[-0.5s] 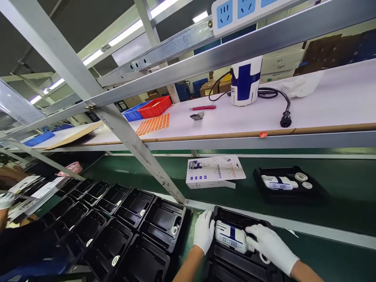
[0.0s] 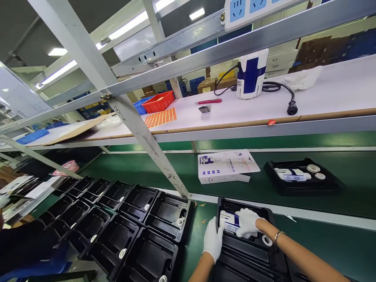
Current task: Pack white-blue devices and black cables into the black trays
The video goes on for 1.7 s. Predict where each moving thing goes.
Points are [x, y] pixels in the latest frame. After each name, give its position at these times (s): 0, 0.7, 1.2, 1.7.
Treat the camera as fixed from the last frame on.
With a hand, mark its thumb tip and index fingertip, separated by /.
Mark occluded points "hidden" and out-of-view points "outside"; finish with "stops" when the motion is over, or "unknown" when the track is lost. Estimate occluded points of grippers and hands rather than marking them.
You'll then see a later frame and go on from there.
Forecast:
right hand: [233, 219]/[236, 214] [241, 230]/[235, 226] [240, 233]/[234, 230] [228, 216]/[229, 208]

